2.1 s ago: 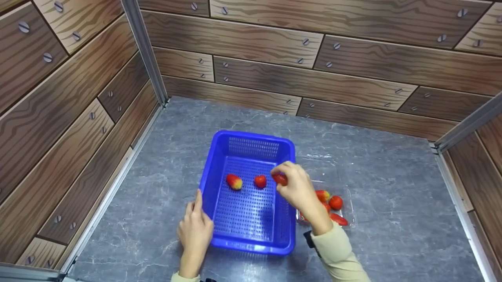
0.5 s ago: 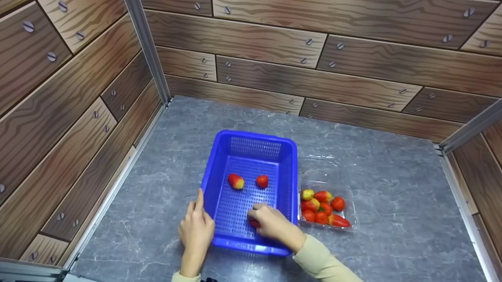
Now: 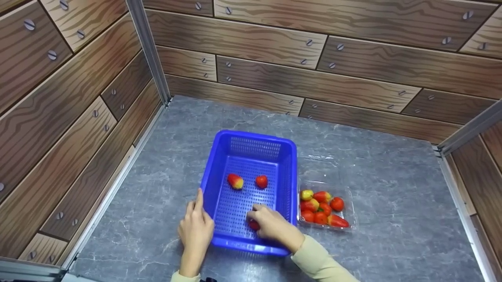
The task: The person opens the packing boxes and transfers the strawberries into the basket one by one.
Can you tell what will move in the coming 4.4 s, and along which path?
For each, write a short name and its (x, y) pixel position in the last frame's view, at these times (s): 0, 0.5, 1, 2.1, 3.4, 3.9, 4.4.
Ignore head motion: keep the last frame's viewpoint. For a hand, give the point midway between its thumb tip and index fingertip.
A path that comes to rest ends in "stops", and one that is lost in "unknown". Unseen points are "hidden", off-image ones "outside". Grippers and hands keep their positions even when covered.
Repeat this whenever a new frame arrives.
right hand: (262, 228) (260, 231) (258, 224) (310, 190) (308, 200) stops

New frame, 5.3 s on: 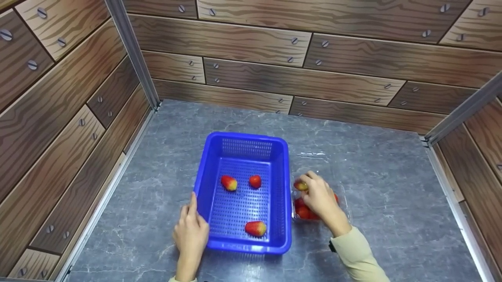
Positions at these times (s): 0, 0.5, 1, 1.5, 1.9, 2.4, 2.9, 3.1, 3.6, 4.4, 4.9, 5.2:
red strawberry with yellow end: (301, 186) (296, 183) (276, 193) (264, 200) (259, 207) (259, 211) (258, 212) (258, 213) (258, 211) (264, 214) stops
right hand: (306, 190) (299, 187) (281, 196) (270, 205) (267, 209) (267, 211) (270, 215) (269, 216) (262, 212) (275, 187) (305, 193) (309, 204)

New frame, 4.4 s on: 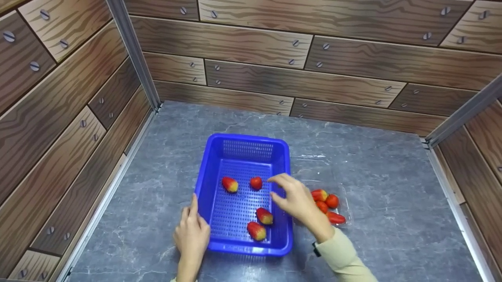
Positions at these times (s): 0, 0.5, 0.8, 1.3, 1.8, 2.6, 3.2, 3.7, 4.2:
red strawberry with yellow end: (304, 204) (304, 204) (304, 204) (302, 203) (302, 202) (305, 195) (295, 186) (265, 199) (244, 219)
right hand: (277, 189) (306, 195) (310, 206) (309, 204) (309, 204) (311, 197) (301, 189) (271, 202) (252, 219)

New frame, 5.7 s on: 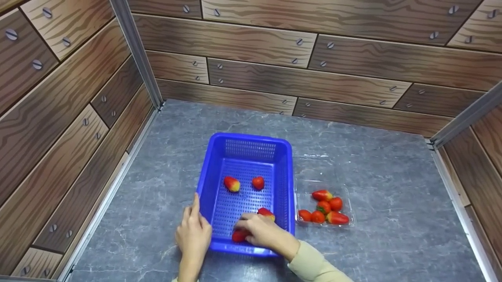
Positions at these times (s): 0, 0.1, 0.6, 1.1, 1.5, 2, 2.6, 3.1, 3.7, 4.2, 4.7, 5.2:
right hand: (248, 235) (248, 235) (245, 231) (251, 219) (261, 208) (285, 192) (315, 188) (329, 197) (330, 208) (328, 209) (331, 205) (329, 200)

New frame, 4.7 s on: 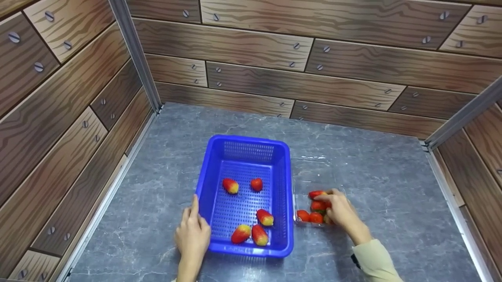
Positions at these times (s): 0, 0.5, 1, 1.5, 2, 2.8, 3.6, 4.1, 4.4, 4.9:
round red strawberry: (327, 204) (326, 198) (308, 187) (287, 185) (269, 190) (254, 206) stops
right hand: (329, 206) (327, 201) (306, 188) (285, 187) (269, 194) (260, 208) (258, 208) (259, 202) (264, 197) (295, 179)

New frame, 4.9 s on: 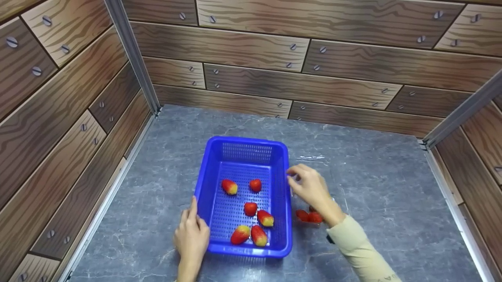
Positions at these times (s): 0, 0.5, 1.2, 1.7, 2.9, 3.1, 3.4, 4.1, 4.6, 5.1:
slender red strawberry with yellow end: (318, 196) (318, 196) (319, 201) (320, 193) (273, 181) (260, 179) (240, 182) (220, 202) (219, 209) (220, 210)
right hand: (294, 179) (324, 194) (323, 203) (323, 196) (276, 184) (263, 183) (243, 186) (228, 204) (229, 210) (232, 211)

